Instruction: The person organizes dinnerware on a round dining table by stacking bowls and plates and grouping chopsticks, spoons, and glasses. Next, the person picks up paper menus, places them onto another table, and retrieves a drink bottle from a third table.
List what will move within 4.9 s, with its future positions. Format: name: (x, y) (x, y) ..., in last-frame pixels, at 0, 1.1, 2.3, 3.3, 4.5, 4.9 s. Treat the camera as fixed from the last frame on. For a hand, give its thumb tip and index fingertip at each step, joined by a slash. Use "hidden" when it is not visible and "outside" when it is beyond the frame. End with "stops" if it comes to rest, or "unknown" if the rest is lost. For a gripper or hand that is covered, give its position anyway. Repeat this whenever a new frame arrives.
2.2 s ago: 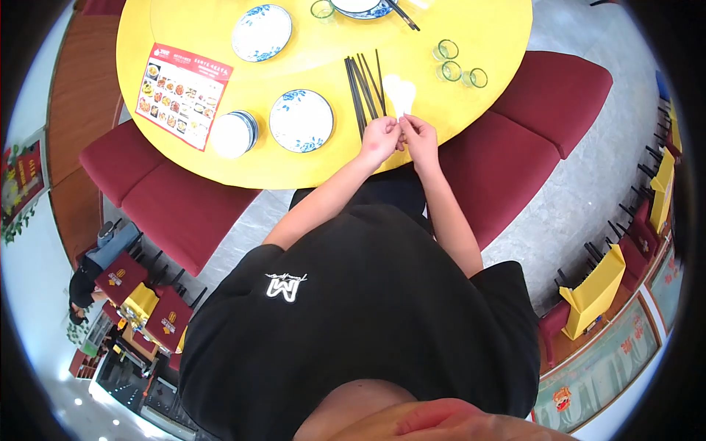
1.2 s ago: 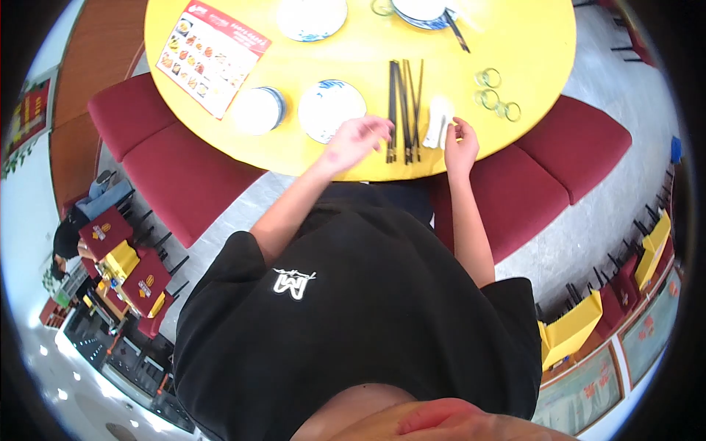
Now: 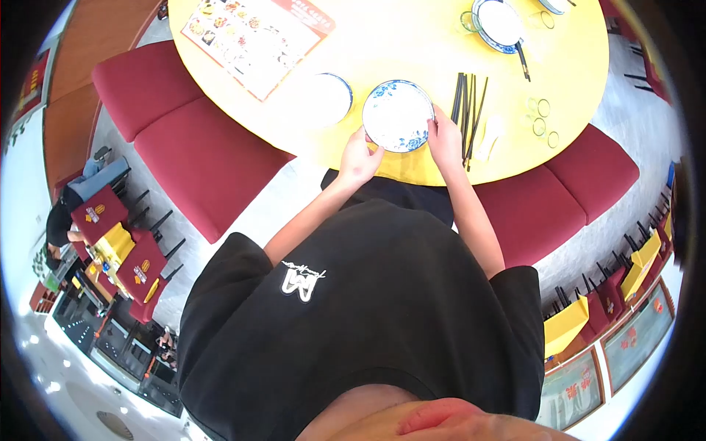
small green glass: (469, 22) (471, 110) (533, 124) stops
blue-rimmed white bowl: (500, 22) (500, 22) (490, 40) (318, 102) stops
pair of black chopsticks: (522, 60) (522, 60) (522, 60) (522, 60) (473, 121) (471, 123)
left hand: (384, 147)/(379, 132) (436, 151)/(436, 124) (467, 27)/(461, 24) (297, 112)/(286, 102) (336, 175)/(341, 177) (340, 183)/(346, 186)
right hand: (431, 121)/(433, 106) (474, 122)/(487, 103) (498, 154)/(501, 144) (357, 91)/(365, 80) (474, 155)/(477, 157) (518, 74)/(524, 70)

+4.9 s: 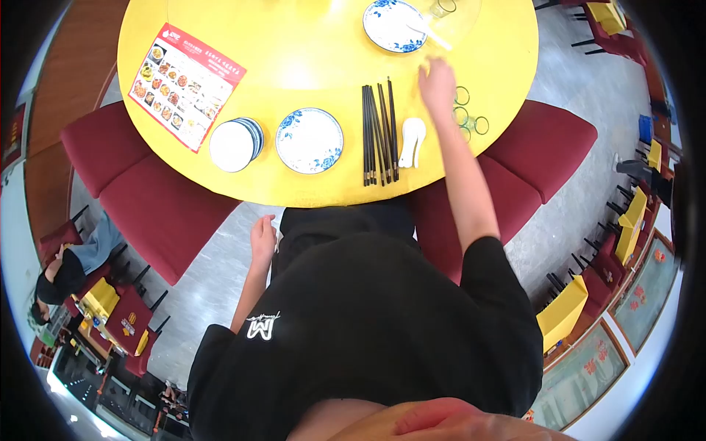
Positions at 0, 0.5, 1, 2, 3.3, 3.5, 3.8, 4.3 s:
glass turntable: (331, 28) (331, 28) (331, 28) (331, 28) (331, 28) (317, 14) (303, 16) (326, 25)
white ceramic spoon: (429, 33) (429, 33) (395, 83) (421, 139) stops
blue floral plate: (395, 25) (395, 25) (395, 25) (395, 25) (311, 139) stops
small green glass: (442, 8) (442, 8) (442, 8) (442, 8) (442, 8) (442, 8) (442, 8) (412, 27)
left hand: (267, 216)/(276, 219) (321, 176)/(329, 176) (345, 182)/(352, 185) (385, 159)/(385, 159) (287, 160)/(270, 140) (280, 167)/(265, 148) (285, 164)/(280, 147) (279, 176)/(278, 165)
right hand: (420, 69)/(426, 63) (426, 60)/(429, 63) (394, 92)/(401, 92) (411, 47)/(425, 43) (339, 125)/(350, 102) (348, 79)/(368, 59) (329, 87)/(351, 66) (395, 33)/(414, 18)

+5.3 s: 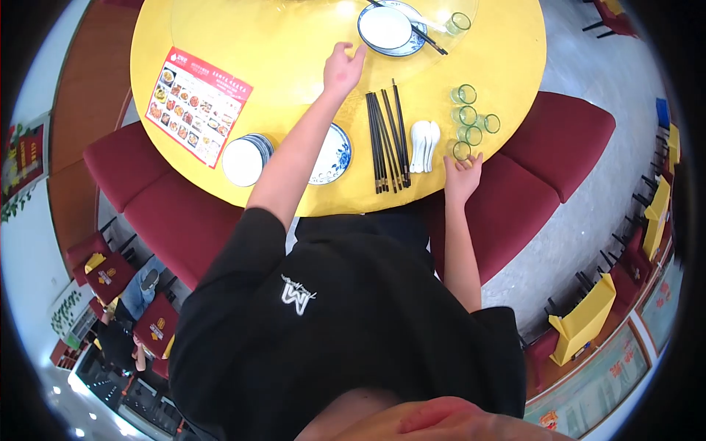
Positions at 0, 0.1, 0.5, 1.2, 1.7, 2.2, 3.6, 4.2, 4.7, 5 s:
blue-rimmed white bowl: (385, 28) (380, 29) (359, 44) (233, 167) (239, 164) stops
pair of black chopsticks: (422, 35) (422, 35) (422, 35) (422, 35) (422, 35) (380, 29) hidden hidden hidden hidden
small green glass: (458, 23) (458, 23) (458, 23) (458, 23) (458, 23) (458, 23) (436, 105) (445, 106) stops
white ceramic spoon: (430, 23) (430, 23) (430, 23) (430, 23) (430, 23) (430, 23) (430, 23) (366, 53) (424, 138) (428, 133)
left hand: (363, 50)/(352, 53) (364, 42)/(349, 42) (337, 56)/(330, 54) (226, 183)/(225, 178) (223, 191)/(220, 184) (251, 214)/(255, 210) (433, 113)/(422, 106) (345, 150)/(353, 144) (414, 163)/(415, 160) (425, 163)/(423, 161)
right hand: (446, 158)/(476, 153) (444, 169)/(476, 162) (429, 188)/(439, 178) (248, 162)/(248, 149) (308, 92)/(321, 82) (331, 73)/(346, 73) (433, 115)/(443, 99) (362, 68)/(370, 68) (416, 168)/(412, 165) (425, 161)/(422, 158)

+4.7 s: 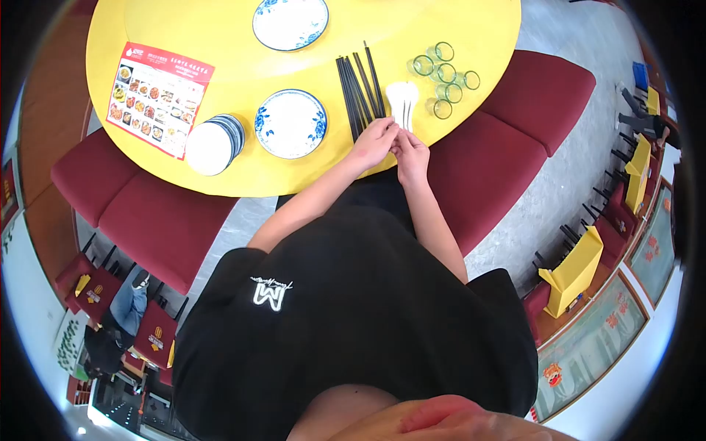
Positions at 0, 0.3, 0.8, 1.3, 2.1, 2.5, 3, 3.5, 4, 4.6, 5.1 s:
glass turntable: (281, 17) (281, 17) (281, 17) (281, 17) (277, 24) (269, 20) (256, 15) (256, 15) (256, 15) (282, 0) (290, 8)
blue floral plate: (290, 21) (290, 21) (287, 21) (298, 75) (292, 123) stops
blue-rimmed white bowl: outside outside outside outside outside outside outside (205, 139) (203, 152) stops
left hand: (395, 125)/(395, 122) (406, 124)/(403, 122) (297, 44)/(283, 37) (276, 101)/(269, 89) (281, 169)/(266, 156) (283, 120)/(274, 103) (296, 148)/(289, 133) (191, 175)/(180, 169) (194, 164)/(186, 154) (194, 170)/(186, 158) (190, 171)/(183, 157)
right hand: (397, 130)/(392, 128) (406, 122)/(402, 119) (355, 52)/(360, 48) (327, 64)/(324, 57) (327, 50)/(337, 34) (294, 68)/(306, 49) outside (222, 124)/(217, 110) (215, 108)/(223, 92) (227, 89)/(222, 69) (238, 68)/(238, 57)

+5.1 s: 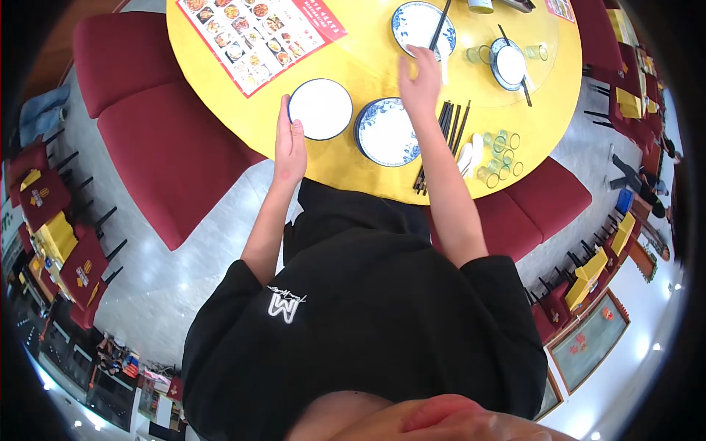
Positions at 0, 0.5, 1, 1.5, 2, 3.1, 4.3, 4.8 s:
pair of black chopsticks: (440, 26) (442, 47) (443, 139) (441, 149) hidden hidden hidden hidden
white ceramic spoon: (445, 61) (445, 61) (445, 61) (445, 61) (447, 61) (470, 160) (461, 146) (461, 146)
blue floral plate: (422, 31) (422, 31) (422, 31) (422, 31) (422, 31) (422, 31) (394, 133) (394, 135)
left hand: (296, 119)/(286, 98) (288, 165)/(274, 147) (347, 178)/(346, 159) (367, 186)/(365, 175) (410, 185)/(409, 180) (477, 184)/(474, 177) (379, 156)/(367, 146) (373, 156)/(356, 131)
right hand: (405, 62)/(408, 52) (431, 76)/(423, 80) (438, 191)/(432, 197) (447, 196)/(450, 191) (461, 68)/(462, 72) (478, 176)/(471, 172) (431, 145)/(432, 131) (476, 80)/(489, 85)

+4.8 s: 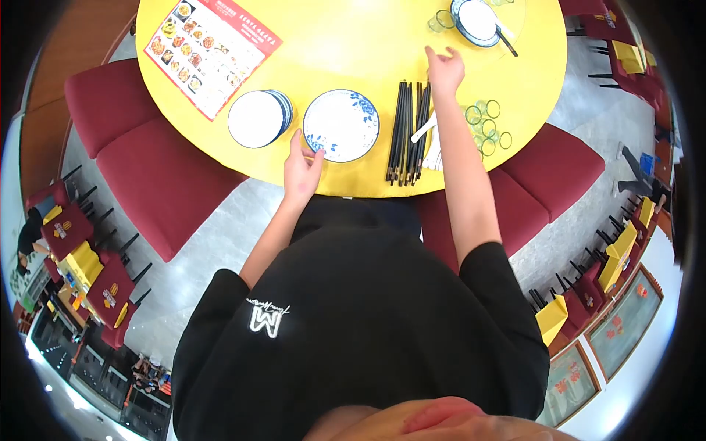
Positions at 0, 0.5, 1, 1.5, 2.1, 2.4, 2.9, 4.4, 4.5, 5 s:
glass turntable: (375, 22) (375, 22) (375, 22) (386, 7) (389, 24) (372, 28) stops
small green glass: (441, 21) (427, 42) (511, 121) (491, 112) stops
blue-rimmed white bowl: (478, 19) (478, 19) (478, 19) (478, 19) (458, 25) (396, 69) (248, 121) stops
pair of black chopsticks: (504, 40) (504, 40) (504, 40) (504, 40) (504, 40) (504, 40) (504, 40) (382, 95) (399, 124) (400, 126)
left hand: (321, 153)/(301, 132) (317, 172)/(312, 163) (454, 134)/(452, 122) (440, 42)/(429, 19) (402, 45)/(392, 21) (371, 88)/(363, 75) (244, 145)/(226, 130) (375, 161)/(376, 150) (396, 162)/(394, 156) (398, 155)/(391, 153)
right hand: (423, 49)/(443, 51) (413, 44)/(432, 44) (506, 126)/(518, 119) (526, 96)/(526, 87) (468, 35)/(469, 32) (414, 76)/(408, 65) (271, 113)/(277, 91) (384, 123)/(393, 131) (390, 147)/(397, 158) (407, 111)/(412, 109)

